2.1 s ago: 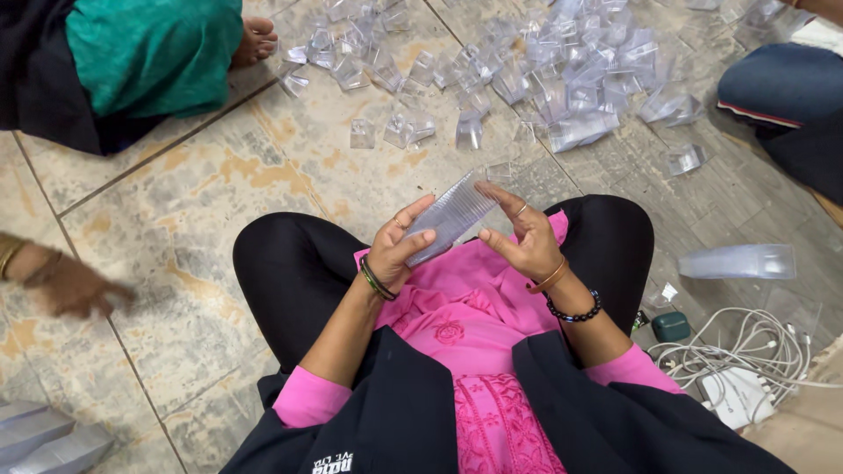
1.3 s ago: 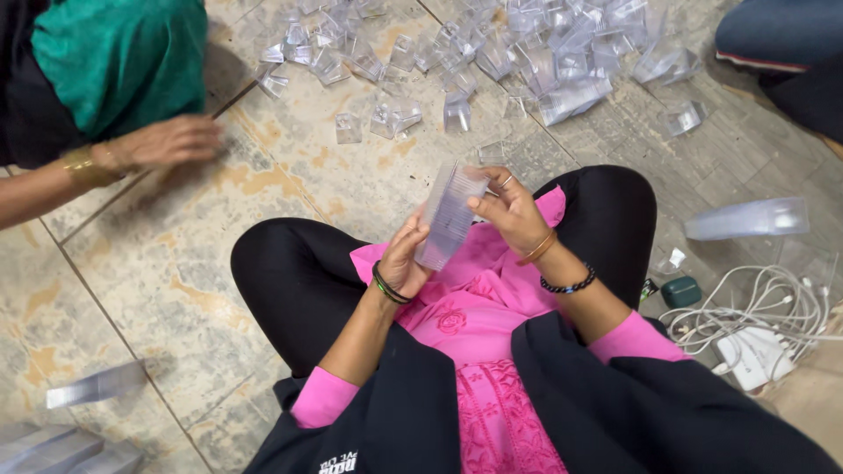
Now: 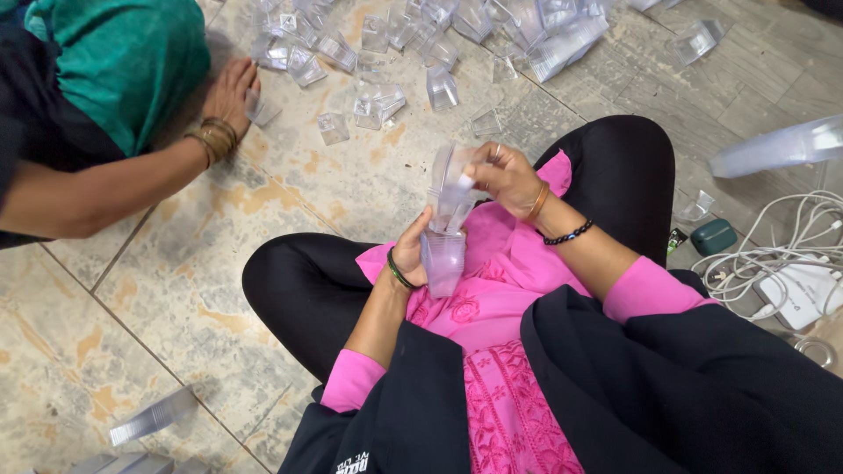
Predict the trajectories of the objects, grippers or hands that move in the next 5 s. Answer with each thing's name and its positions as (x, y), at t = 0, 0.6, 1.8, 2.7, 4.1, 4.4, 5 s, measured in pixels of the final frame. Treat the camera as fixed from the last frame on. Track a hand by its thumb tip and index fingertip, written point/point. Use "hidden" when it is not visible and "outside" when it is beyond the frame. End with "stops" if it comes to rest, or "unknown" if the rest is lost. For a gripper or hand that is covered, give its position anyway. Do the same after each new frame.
tall stack of clear plastic cups: (444, 253) (430, 244) (448, 260) (445, 255) (400, 203) (429, 200) (425, 203)
left hand: (425, 207)/(459, 218) (409, 202)/(446, 215) (442, 209)/(475, 227) (436, 207)/(458, 223) (384, 161)/(390, 151) (422, 180)/(417, 166) (402, 172)/(419, 160)
right hand: (470, 171)/(475, 166) (440, 169)/(441, 150) (494, 185)/(482, 186) (496, 177)/(488, 163) (433, 173)/(422, 144) (430, 166)/(427, 142) (434, 147)/(427, 146)

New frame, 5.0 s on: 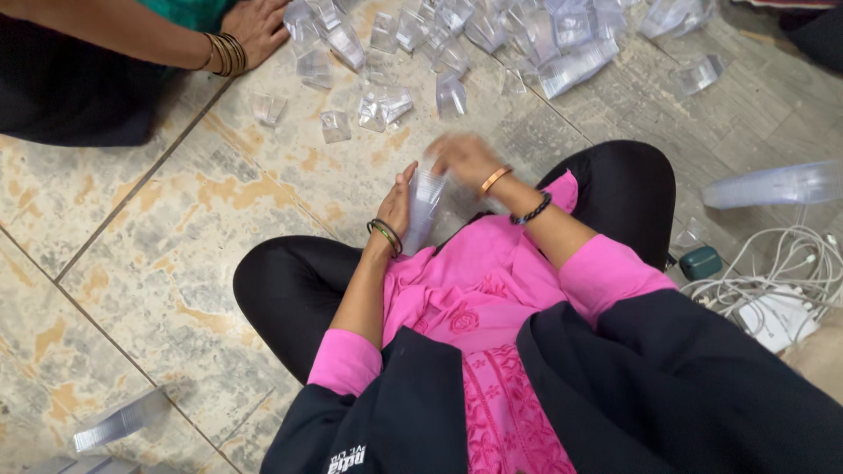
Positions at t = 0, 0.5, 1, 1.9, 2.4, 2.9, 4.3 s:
tall stack of clear plastic cups: (420, 208) (384, 174) (385, 173) (447, 297) (448, 301) (452, 272) (233, 198)
left hand: (401, 176)/(417, 163) (344, 159)/(367, 132) (326, 164)/(360, 131) (437, 233)/(480, 254) (438, 240)/(490, 278) (436, 216)/(481, 229) (233, 176)/(205, 162)
right hand: (434, 152)/(427, 150) (413, 221)/(407, 197) (413, 232)/(422, 181) (489, 257)/(466, 261) (500, 296)/(486, 291) (822, 182)/(815, 173) (472, 213)/(478, 176)

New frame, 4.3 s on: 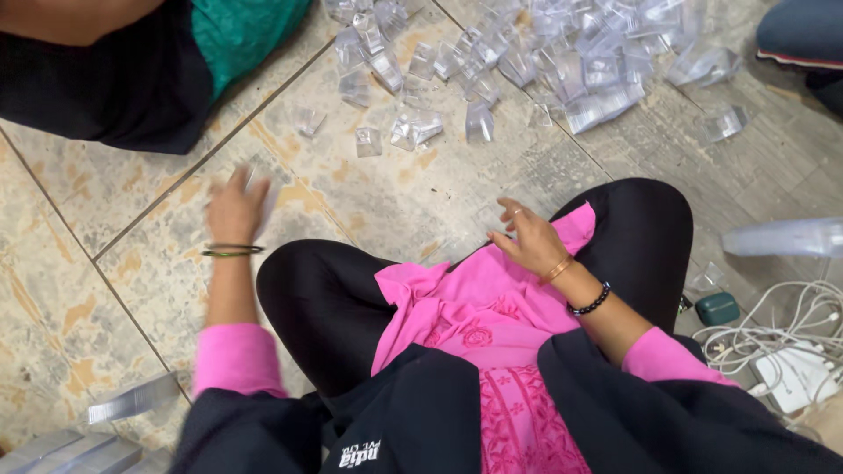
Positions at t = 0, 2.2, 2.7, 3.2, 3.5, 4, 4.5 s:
tall stack of clear plastic cups: (263, 200) hidden hidden hidden hidden (210, 409) (210, 409)
loosely nested stack of clear cups: (603, 107) (603, 107) (603, 107) (603, 107) (603, 107) (465, 185) (446, 210)
clear plastic cup: (726, 124) (726, 124) (665, 160) (543, 215) hidden hidden hidden
small bunch of clear plastic cups: (703, 66) (703, 66) (703, 66) (630, 81) (537, 140) hidden hidden
right hand: (489, 236)/(499, 201) (529, 126)/(553, 86) (676, 99)/(700, 117) (595, 84)/(626, 67) (535, 134)/(532, 115) (486, 182)/(485, 181) (469, 191)/(468, 172)

